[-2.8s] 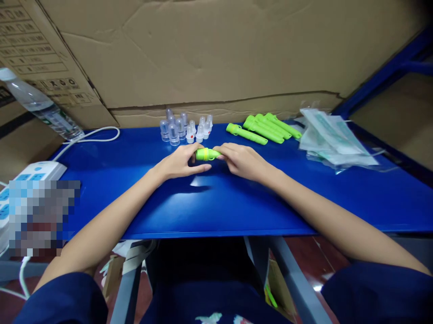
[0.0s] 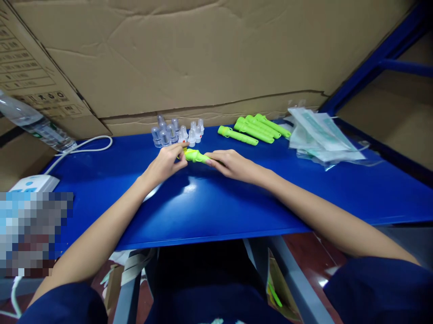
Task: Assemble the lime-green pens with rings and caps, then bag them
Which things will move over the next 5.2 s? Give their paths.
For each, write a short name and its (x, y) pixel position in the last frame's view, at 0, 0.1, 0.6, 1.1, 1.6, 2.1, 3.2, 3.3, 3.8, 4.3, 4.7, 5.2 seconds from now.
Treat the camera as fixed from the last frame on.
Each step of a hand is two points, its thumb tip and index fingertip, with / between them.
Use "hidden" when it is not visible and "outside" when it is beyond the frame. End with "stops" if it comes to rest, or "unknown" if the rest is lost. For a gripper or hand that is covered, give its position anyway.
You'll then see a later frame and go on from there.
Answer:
lime-green pen barrel: (205, 159) (205, 159) (217, 147) (282, 115) (278, 121) (270, 126) (274, 126) stops
yellow ring: hidden hidden (190, 152) (181, 152) (181, 149) (178, 150) (179, 153) (178, 151) (181, 150) (179, 149) (178, 148) (178, 145)
left hand: (184, 157)/(182, 162) (184, 159)/(182, 164) (185, 156)/(183, 162) (177, 152)/(174, 149) (178, 153)/(178, 137) (175, 148)/(180, 144) (180, 142)/(180, 143) (179, 140)/(179, 142) (182, 142)/(180, 141) (179, 142)/(178, 138) (180, 143)/(177, 138) (181, 146)/(175, 137)
right hand: (205, 162)/(205, 167) (207, 162)/(206, 167) (218, 149)/(211, 143) (278, 118)/(279, 109) (278, 121)/(279, 121) (264, 119)/(265, 115) (232, 141)/(237, 137) (231, 141)/(236, 138) stops

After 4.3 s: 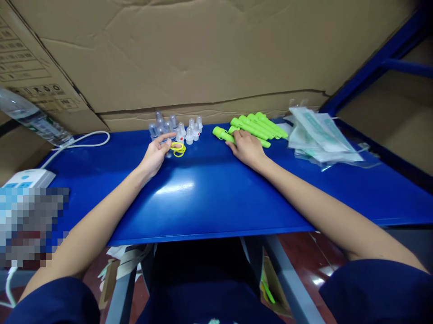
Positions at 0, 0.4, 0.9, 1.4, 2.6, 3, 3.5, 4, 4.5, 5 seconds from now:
lime-green pen barrel: (232, 140) (232, 140) (232, 139) (209, 150) (204, 159) (202, 157) (206, 152) (234, 136) (239, 137) (236, 139)
yellow ring: (177, 147) (175, 145) (176, 142) hidden hidden hidden hidden hidden (171, 158) (171, 158)
yellow ring: hidden hidden hidden (197, 146) (191, 152) (187, 152) (181, 151) (172, 150) (166, 151) (163, 151)
left hand: (176, 139)/(176, 135) (177, 141)/(175, 135) (178, 143)/(173, 134) (188, 155)/(182, 138) (187, 157)/(187, 152) (184, 152)/(183, 156) (182, 154)/(180, 157) (176, 151)/(173, 154) (165, 154)/(166, 149) (157, 150)/(163, 146)
right hand: (229, 141)/(231, 138) (228, 141)/(231, 138) (229, 143)/(231, 137) (210, 154)/(210, 148) (202, 164)/(203, 155) (201, 163)/(202, 155) (208, 157)/(205, 150) (235, 139)/(233, 133) (236, 141)/(242, 128) (241, 132)/(250, 114)

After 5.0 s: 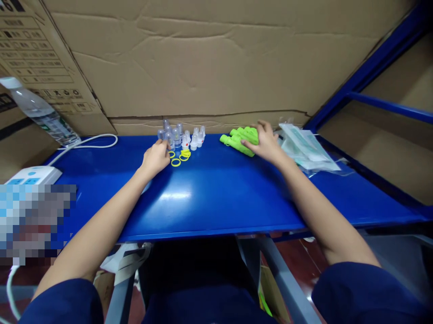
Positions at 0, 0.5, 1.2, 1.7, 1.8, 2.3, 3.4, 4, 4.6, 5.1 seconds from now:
lime-green pen barrel: (237, 146) (237, 146) (237, 145) (235, 149) (233, 149) (232, 150) (227, 150) (205, 161) (206, 164) (208, 164)
yellow ring: (170, 155) (175, 156) (183, 158) (174, 157) (174, 156) (174, 157) (188, 151) (196, 140) (197, 143) (200, 142)
left hand: (165, 153)/(170, 150) (177, 147)/(183, 132) (181, 163)/(177, 158) (177, 163)/(172, 165) (175, 163)/(171, 166) (177, 163)/(172, 165) (186, 152)/(185, 156) (195, 136)/(192, 143) (196, 142)/(196, 146) (199, 143)/(201, 144)
right hand: (241, 142)/(248, 127) (239, 161)/(238, 142) (230, 142)/(234, 138) (228, 147)/(231, 144) (226, 147)/(229, 144) (226, 147)/(229, 144) (220, 148)/(219, 134) (197, 151)/(201, 147) (198, 157)/(201, 145) (198, 155)/(198, 139)

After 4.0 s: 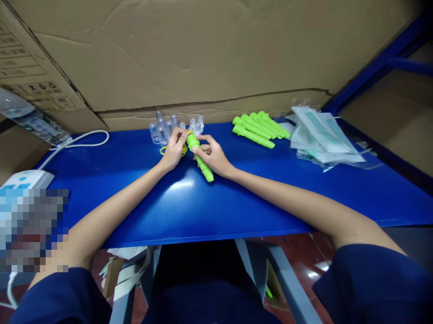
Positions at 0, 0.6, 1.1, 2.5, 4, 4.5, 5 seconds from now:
yellow ring: (190, 134) (190, 139) (195, 137) (194, 138) (198, 137) (200, 134) (202, 137)
left hand: (188, 130)/(186, 137) (188, 137)/(190, 140) (193, 138)/(196, 138) (194, 142)/(194, 138) (197, 142)/(195, 135) (203, 148)/(196, 123) (204, 150)/(202, 130)
right hand: (190, 149)/(196, 141) (192, 155)/(196, 140) (192, 153)/(193, 133) (191, 155)/(192, 134) (195, 150)/(202, 138) (196, 146)/(202, 127) (195, 148)/(202, 138)

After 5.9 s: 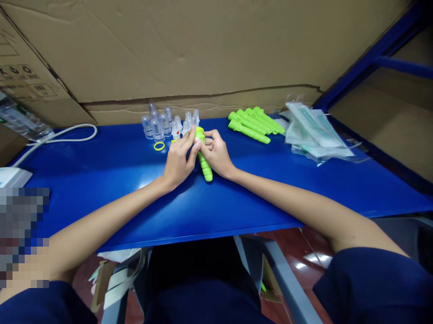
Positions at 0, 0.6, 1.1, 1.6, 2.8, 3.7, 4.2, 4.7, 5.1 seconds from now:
left hand: (200, 146)/(200, 125) (203, 146)/(201, 127) (199, 142)/(200, 131) (198, 141)/(199, 134) (195, 137)/(189, 135) stops
right hand: (192, 140)/(201, 138) (194, 139)/(204, 128) (192, 140)/(202, 126) (191, 141)/(204, 130) (196, 139)/(199, 135) (196, 138)/(198, 132) (197, 138)/(198, 134) (196, 138)/(197, 133) (197, 137)/(201, 134)

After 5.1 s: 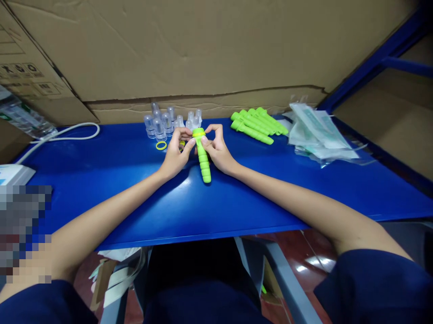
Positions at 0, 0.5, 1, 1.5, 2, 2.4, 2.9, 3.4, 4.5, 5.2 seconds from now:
left hand: (198, 140)/(191, 135) (200, 143)/(193, 137) (199, 142)/(190, 133) (199, 142)/(185, 125) (195, 137)/(189, 135) stops
right hand: (200, 137)/(204, 134) (200, 137)/(205, 133) (198, 138)/(203, 131) (198, 140)/(210, 127) (195, 145)/(204, 130) (196, 143)/(203, 132) (196, 143)/(196, 135) (198, 142)/(200, 137) (195, 143)/(208, 132) (196, 141)/(204, 130)

